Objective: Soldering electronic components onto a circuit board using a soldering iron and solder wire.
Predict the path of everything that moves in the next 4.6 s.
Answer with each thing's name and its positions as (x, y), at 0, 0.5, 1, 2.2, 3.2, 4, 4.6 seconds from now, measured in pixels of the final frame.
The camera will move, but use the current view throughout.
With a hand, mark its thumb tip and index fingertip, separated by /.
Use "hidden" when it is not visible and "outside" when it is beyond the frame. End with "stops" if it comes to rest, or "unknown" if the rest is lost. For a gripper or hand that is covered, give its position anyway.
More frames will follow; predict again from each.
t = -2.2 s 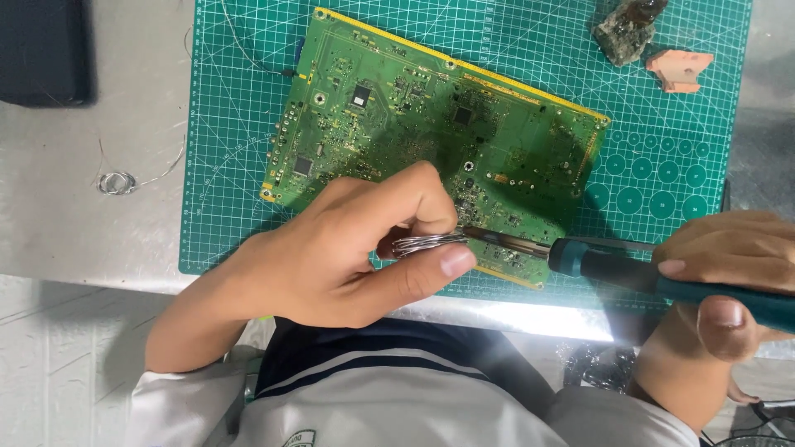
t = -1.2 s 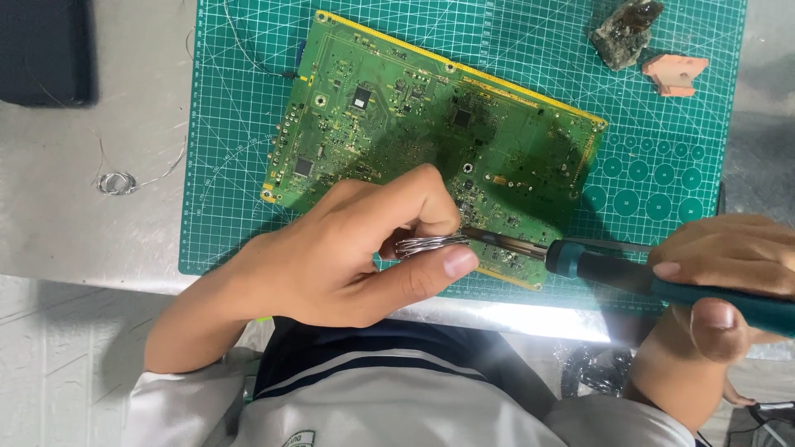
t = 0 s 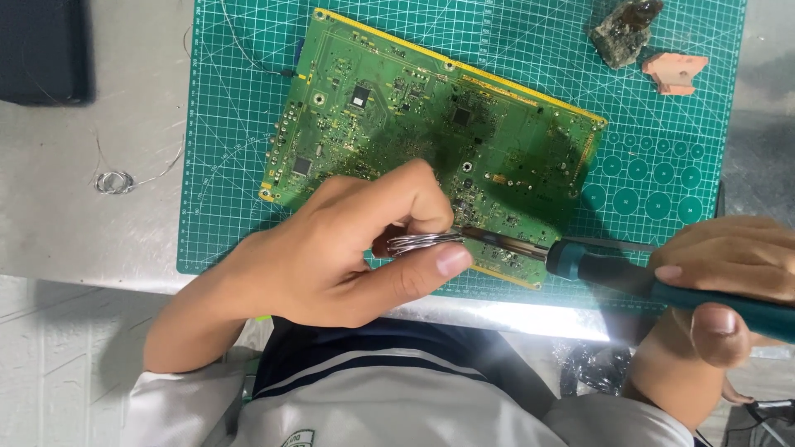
coil of silver solder wire: (420, 241) (403, 237) stops
left hand: (452, 257)/(415, 247) (438, 252)/(398, 247) stops

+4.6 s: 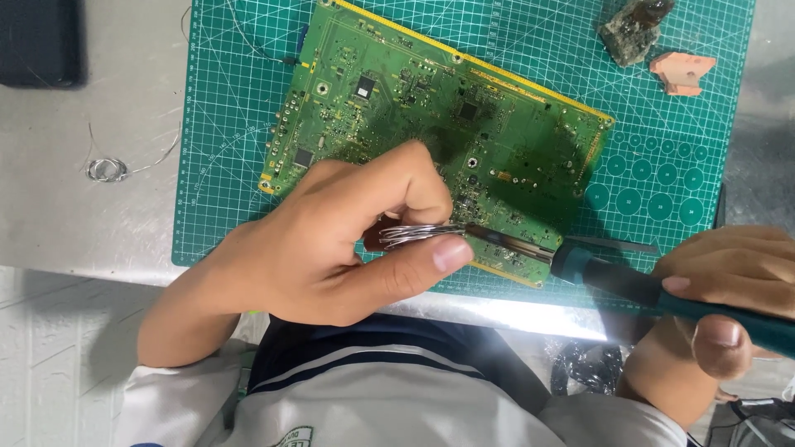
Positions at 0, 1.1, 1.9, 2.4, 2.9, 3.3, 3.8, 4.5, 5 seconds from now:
teal and black soldering iron: (636, 287) (640, 290) (637, 288) (636, 290) (635, 292) (636, 292) (636, 290) (639, 293) (689, 209)
coil of silver solder wire: (415, 232) (414, 233) (412, 233) (412, 232) (411, 233) (411, 233) (412, 232) (411, 233) (396, 164)
left hand: (452, 250)/(411, 238) (451, 251)/(408, 238) (448, 250)/(411, 238) (451, 251)/(408, 238) (451, 253)/(408, 240) (448, 252)/(406, 240) (448, 249)/(405, 238) (450, 251)/(407, 238) (453, 177)/(414, 185)
right hand: (710, 321)/(670, 285) (722, 331)/(678, 291) (707, 318)/(672, 287) (706, 325)/(669, 290) (707, 326)/(667, 290) (705, 326)/(668, 290) (706, 325)/(674, 289) (711, 331)/(681, 292) (781, 210)/(727, 198)

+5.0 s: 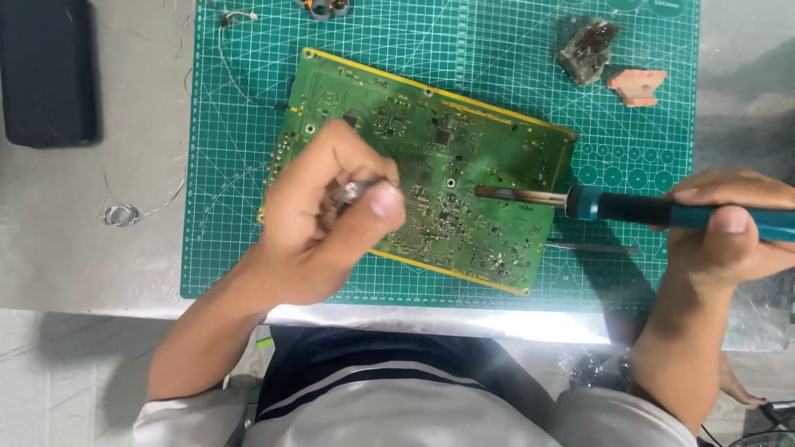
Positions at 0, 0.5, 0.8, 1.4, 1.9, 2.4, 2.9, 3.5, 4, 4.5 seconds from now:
teal and black soldering iron: (646, 211) (633, 202) (624, 204) (623, 205) (624, 206) (623, 206) (625, 204) (626, 201) stops
coil of silver solder wire: (352, 192) (333, 159) (333, 158) (327, 157) (326, 156) (326, 156) (327, 156) (324, 153) stops
left hand: (397, 199)/(370, 208) (374, 152)/(347, 169) (371, 150)/(345, 166) (366, 148)/(345, 165) (363, 147)/(342, 165) (365, 148)/(344, 165) (367, 148)/(344, 165) (364, 142)/(342, 160) stops
right hand: (722, 206)/(680, 198) (698, 196)/(667, 186) (687, 203)/(656, 186) (695, 202)/(657, 189) (697, 206)/(660, 190) (699, 204)/(665, 192) (708, 202)/(673, 191) (699, 194)/(665, 185) stops

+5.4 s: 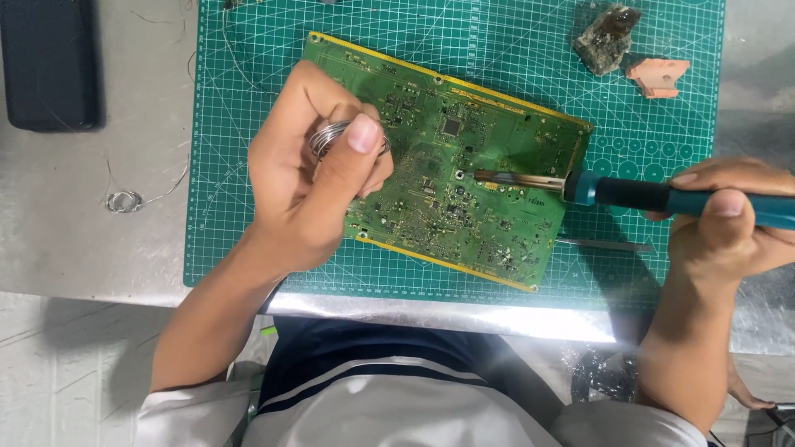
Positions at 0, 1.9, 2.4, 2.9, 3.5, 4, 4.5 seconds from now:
teal and black soldering iron: (640, 195) hidden hidden (689, 181) (706, 198) (689, 195) (664, 184)
coil of silver solder wire: (329, 138) (275, 76) (280, 68) (335, 88) (405, 161) (433, 184) (467, 222)
left hand: (370, 127)/(348, 147) (275, 97)/(285, 67) (264, 26)/(256, 79) (311, 42)/(335, 42) (399, 145)/(387, 151) (429, 183)/(428, 184) (460, 219)/(456, 222)

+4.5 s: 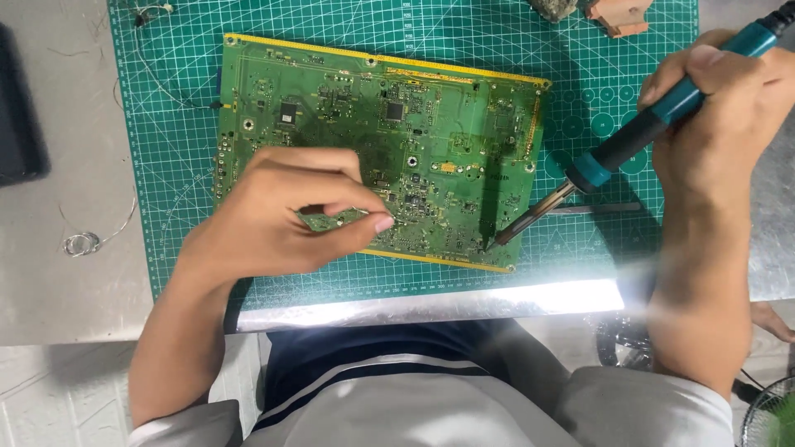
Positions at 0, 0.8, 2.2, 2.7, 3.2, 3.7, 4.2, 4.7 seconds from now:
teal and black soldering iron: (634, 137) (635, 137) (635, 139) (632, 141) (640, 134) (702, 123) (680, 120) (680, 120)
coil of silver solder wire: (396, 222) (427, 246) (426, 249) (426, 249) (421, 246) (427, 229) (440, 229) (446, 230)
left hand: (388, 219)/(385, 223) (418, 246)/(418, 245) (414, 247)/(409, 249) (416, 248)/(411, 250) (412, 246)/(408, 249) (414, 231)/(417, 234) (426, 233)/(432, 228) (429, 234)/(439, 225)
right hand: (698, 52)/(665, 93) (706, 53)/(678, 91) (700, 60)/(653, 102) (696, 66)/(653, 104) (711, 54)/(672, 94) outside/(791, 47) (787, 28)/(770, 56) (791, 29)/(773, 55)

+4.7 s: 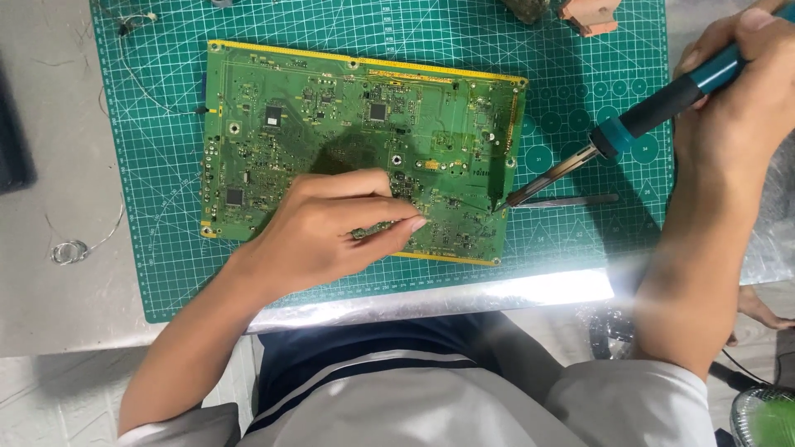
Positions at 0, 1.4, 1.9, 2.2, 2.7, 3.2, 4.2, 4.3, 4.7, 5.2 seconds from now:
teal and black soldering iron: (651, 110) (650, 117) (646, 115) (648, 114) (652, 115) (650, 115) (703, 95) (704, 94) (699, 89) (680, 85)
coil of silver solder wire: (430, 220) (432, 220) (432, 220) (432, 220) (432, 221) (433, 221) (410, 190) (409, 186) (436, 184) (494, 166)
left hand: (414, 224)/(423, 216) (419, 226)/(425, 221) (418, 223)/(424, 219) (418, 222)/(424, 221) (418, 223)/(423, 222) (419, 223)/(425, 222) (397, 197)/(400, 189) (396, 193)/(400, 185) (423, 192)/(430, 184) (481, 166)/(484, 170)
right hand: (746, 21)/(732, 47) (746, 22)/(732, 45) (740, 22)/(727, 48) (746, 21)/(725, 48) (749, 20)/(735, 52) (744, 24)/(730, 53) outside/(759, 45) outside/(755, 48) outside/(756, 42) outside/(778, 33)

